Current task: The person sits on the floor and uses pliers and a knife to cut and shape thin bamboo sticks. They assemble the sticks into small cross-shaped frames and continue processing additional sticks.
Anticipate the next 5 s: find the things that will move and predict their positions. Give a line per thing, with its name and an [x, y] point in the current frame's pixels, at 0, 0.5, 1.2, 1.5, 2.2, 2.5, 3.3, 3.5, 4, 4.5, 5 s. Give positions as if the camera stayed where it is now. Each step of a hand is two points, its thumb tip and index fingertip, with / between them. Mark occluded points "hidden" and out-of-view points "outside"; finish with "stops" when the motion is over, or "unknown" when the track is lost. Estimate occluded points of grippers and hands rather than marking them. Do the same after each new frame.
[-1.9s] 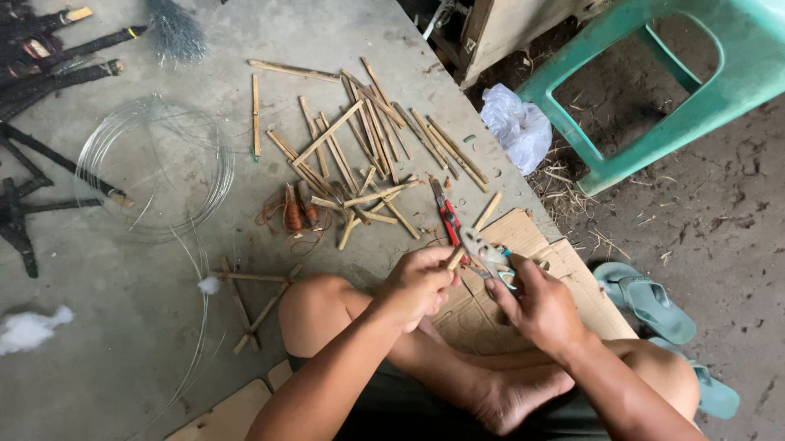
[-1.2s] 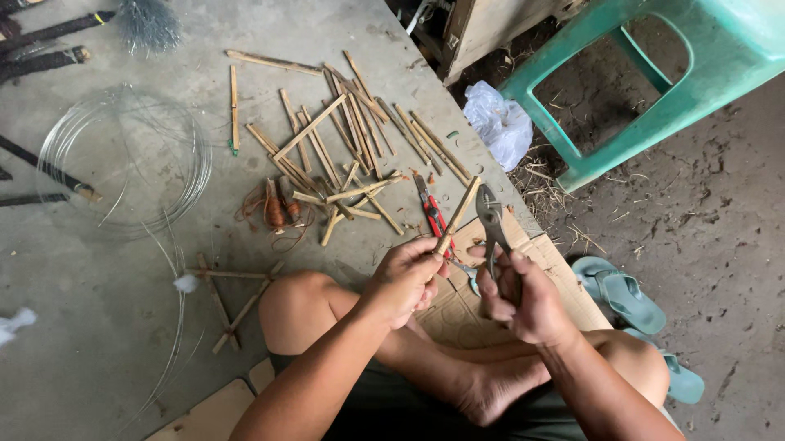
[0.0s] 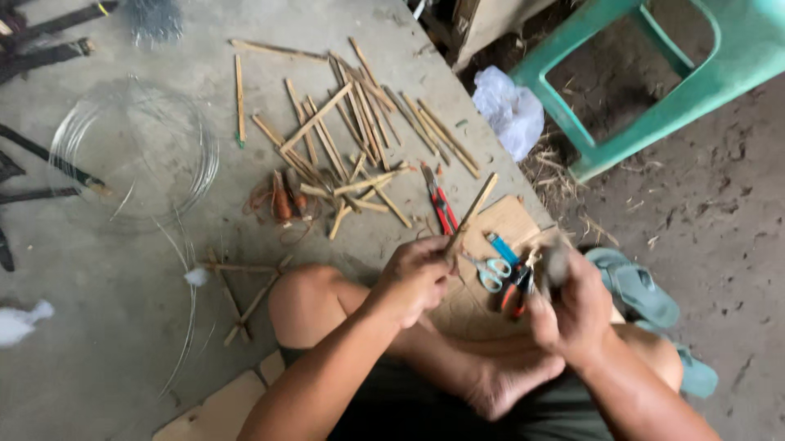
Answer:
thin bamboo stick: [457, 238] [470, 248] [476, 252] [468, 247] [464, 234] [465, 234] [440, 220] [437, 222] [451, 223] [449, 222] [452, 229]
gray metal pliers: [551, 272] [524, 245] [522, 261] [603, 326] [580, 261] [579, 255] [477, 284] [490, 286] stops
orange and black cutting pliers: [519, 287] [519, 287] [519, 287] [519, 287] [519, 287] [519, 287] [519, 287] [519, 287] [534, 284] [536, 267] [493, 278]
left hand: [453, 269]/[463, 258] [458, 281]/[469, 269] [458, 278]/[472, 266] [457, 274]/[465, 267] [456, 256]/[455, 237] [454, 259]/[453, 237] [434, 241]/[442, 236] [435, 242]/[436, 229] [448, 247]/[447, 231] [441, 240]/[441, 222] [442, 242]/[448, 226]
right hand: [514, 285]/[534, 255] [510, 286]/[523, 257] [513, 299]/[528, 284] [516, 299]/[534, 273] [542, 282]/[536, 270] [523, 286]/[514, 275] [453, 318]/[463, 303] [471, 306]/[481, 290] [514, 294]/[546, 284] [532, 287]/[507, 270] [496, 321]/[475, 274]

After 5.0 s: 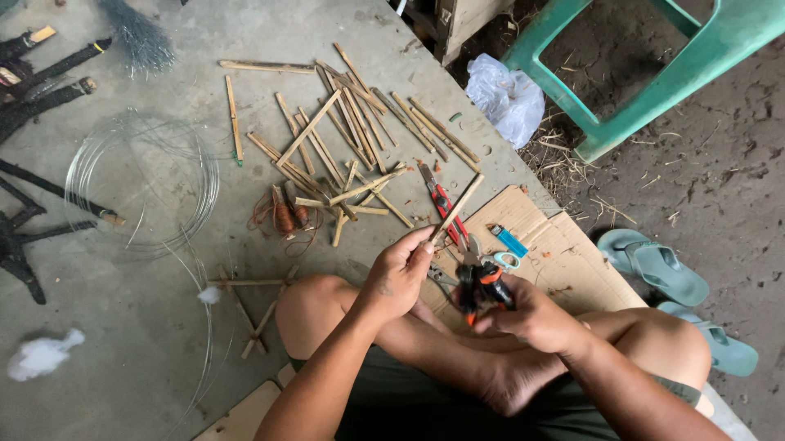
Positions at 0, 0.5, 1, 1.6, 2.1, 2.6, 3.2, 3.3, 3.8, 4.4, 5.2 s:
thin bamboo stick: [440, 230] [452, 241] [446, 239] [431, 237] [429, 230] [452, 246] [450, 242] [453, 241] [451, 239] [445, 241] [436, 228]
orange and black cutting pliers: [480, 281] [492, 250] [488, 249] [471, 247] [465, 241] [490, 276] [486, 255] [485, 252] [482, 242] [478, 239] [498, 244]
left hand: [430, 245]/[437, 227] [450, 265]/[455, 239] [450, 261]/[452, 237] [438, 253]/[440, 246] [437, 240]/[441, 245] [444, 272]/[452, 246] [452, 262]/[458, 244] [454, 263]/[459, 246] [454, 261]/[459, 245] [450, 261]/[453, 248] [433, 245]/[445, 237]
right hand: [493, 321]/[469, 274] [502, 275]/[511, 220] [503, 267]/[501, 223] [483, 261]/[481, 240] [480, 251]/[478, 232] [493, 302]/[483, 281] [493, 274]/[491, 226] [493, 272]/[495, 223] [493, 261]/[491, 220] [485, 249]/[488, 225] [496, 263]/[496, 231]

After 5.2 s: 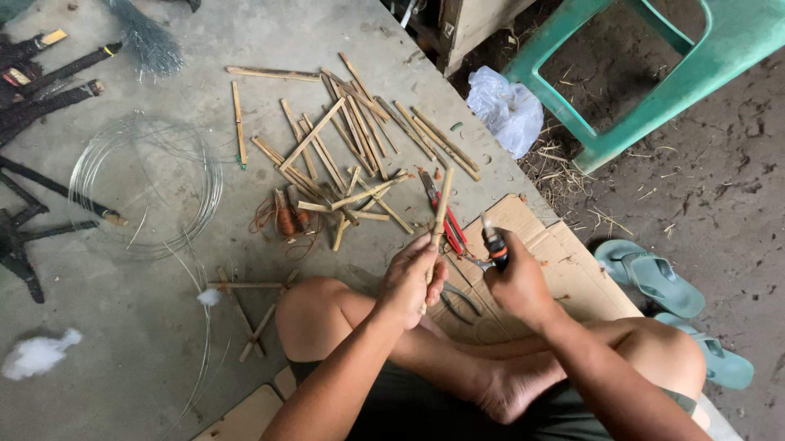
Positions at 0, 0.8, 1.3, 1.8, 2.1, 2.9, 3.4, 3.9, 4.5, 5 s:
thin bamboo stick: [437, 232] [442, 241] [443, 245] [442, 243] [441, 242] [450, 246] [449, 240] [455, 249] stops
orange and black cutting pliers: [497, 249] [472, 240] [472, 244] [471, 243] [475, 245] [486, 257] [553, 258] [609, 312] [494, 268] [493, 257]
left hand: [434, 248]/[446, 240] [441, 254]/[445, 266] [440, 256]/[443, 274] [440, 255]/[442, 274] [439, 257]/[449, 255] [445, 257]/[456, 255] [446, 261]/[456, 262] [453, 270]/[456, 276] [452, 278]/[465, 268] [457, 277]/[466, 276]
right hand: [494, 267]/[495, 235] [488, 256]/[481, 217] [489, 254]/[479, 217] [489, 257]/[479, 218] [487, 258]/[481, 220] [482, 276]/[498, 229] [525, 296]/[556, 249] [525, 298]/[563, 239] [504, 303]/[515, 247] [508, 299]/[517, 242]

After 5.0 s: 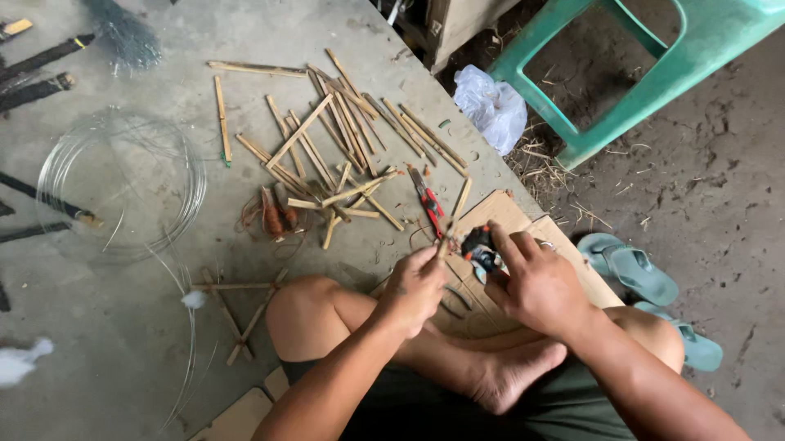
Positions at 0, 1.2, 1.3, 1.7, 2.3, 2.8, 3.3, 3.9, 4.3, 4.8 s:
thin bamboo stick: [446, 238] [439, 242] [442, 241] [441, 243] [441, 243] [441, 244] [443, 240] [456, 232] [474, 236] [469, 243]
orange and black cutting pliers: [480, 245] [472, 234] [467, 243] [472, 238] [514, 220] [463, 250] [505, 216] [512, 248] [513, 268] [505, 269]
left hand: [444, 266]/[453, 265] [439, 253]/[444, 254] [439, 254]/[444, 255] [439, 248]/[445, 254] [438, 249]/[445, 257] [439, 250]/[446, 262] [439, 251]/[444, 263] [446, 258]/[446, 231] [452, 262]/[459, 230] [457, 263]/[469, 249]
right hand: [495, 285]/[503, 229] [473, 261]/[482, 224] [470, 261]/[477, 225] [469, 255]/[483, 219] [487, 248]/[506, 215] [472, 265]/[487, 233] [495, 245]/[505, 222] [509, 269]/[504, 245] [498, 284]/[493, 274] [497, 290]/[504, 251]

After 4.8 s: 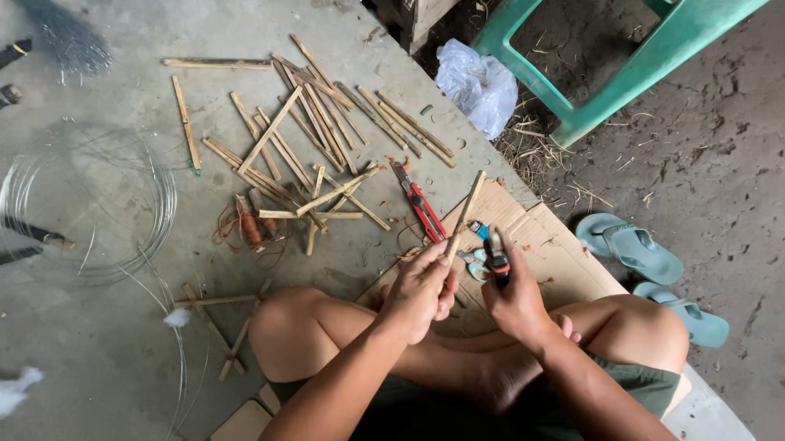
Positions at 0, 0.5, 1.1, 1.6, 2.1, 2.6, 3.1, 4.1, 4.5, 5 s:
thin bamboo stick: [456, 239] [458, 245] [430, 230] [426, 206] [417, 214] [417, 219] [422, 220] [410, 229] [411, 238] [417, 244]
orange and black cutting pliers: [498, 261] [488, 245] [464, 228] [457, 204] [454, 237] [486, 228] [515, 208] [530, 251] stops
left hand: [445, 263]/[457, 245] [449, 273]/[456, 248] [428, 255]/[441, 238] [421, 223]/[428, 212] [412, 234]/[423, 218] [419, 241]/[425, 232] [421, 245]/[425, 221] [406, 260]/[404, 223] [406, 262]/[408, 236] [417, 265]/[414, 232]
right hand: [490, 283]/[495, 241] [497, 263]/[500, 212] [478, 236]/[474, 212] [473, 211]/[472, 196] [457, 257]/[464, 222] [478, 252]/[494, 211] [509, 232]/[527, 216] [452, 284]/[459, 275] [470, 262]/[474, 253] [449, 277]/[457, 263]

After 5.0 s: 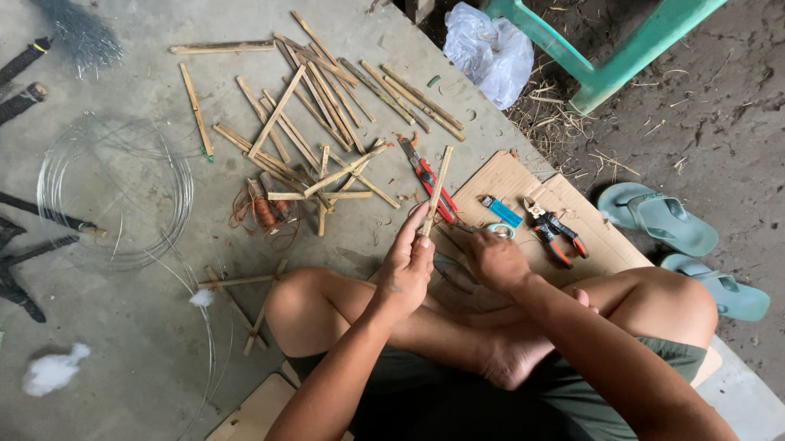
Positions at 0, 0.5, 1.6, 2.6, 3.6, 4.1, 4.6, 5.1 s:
thin bamboo stick: [429, 218] [424, 213] [458, 210] [396, 194] [424, 213] [428, 214] [430, 217] [434, 222]
gray metal pliers: [450, 271] [450, 271] [450, 271] [440, 251] [448, 239] [447, 240] [443, 240] [449, 243]
left hand: [428, 239]/[426, 206] [420, 226]/[435, 226] [454, 225]/[463, 223] [398, 214]/[403, 205] [411, 235]/[419, 212] [416, 234]/[425, 215] [419, 237]/[430, 226] [426, 239]/[430, 223]
right hand: [468, 253]/[476, 239] [642, 229]/[649, 214] [702, 329]/[667, 317] [450, 267]/[460, 241] [457, 271]/[441, 234] [461, 274]/[443, 220] [467, 269]/[445, 212] [465, 267]/[453, 236]

